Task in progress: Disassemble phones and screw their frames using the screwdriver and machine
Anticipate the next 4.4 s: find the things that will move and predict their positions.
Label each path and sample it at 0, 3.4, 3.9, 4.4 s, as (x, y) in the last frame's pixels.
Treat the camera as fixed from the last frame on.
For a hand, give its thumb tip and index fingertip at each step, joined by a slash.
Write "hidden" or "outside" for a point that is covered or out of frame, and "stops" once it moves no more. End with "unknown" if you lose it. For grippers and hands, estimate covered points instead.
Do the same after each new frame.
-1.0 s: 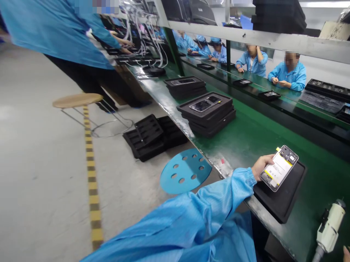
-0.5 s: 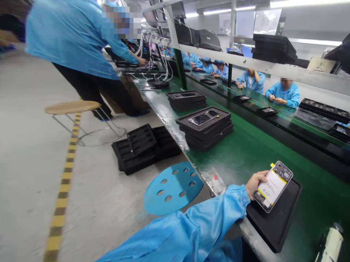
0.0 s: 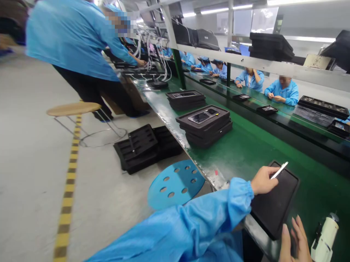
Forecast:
opened phone with white battery and yellow tab: (279, 171) hidden (280, 183) (264, 172)

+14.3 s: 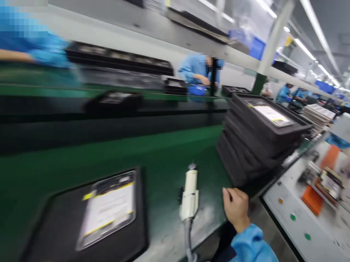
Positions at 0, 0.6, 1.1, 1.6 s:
opened phone with white battery and yellow tab: (108, 209) (116, 202) (116, 236) outside
right hand: (229, 193)/(225, 199) (229, 249)/(230, 241) (169, 228)/(168, 214) (173, 202)/(191, 193)

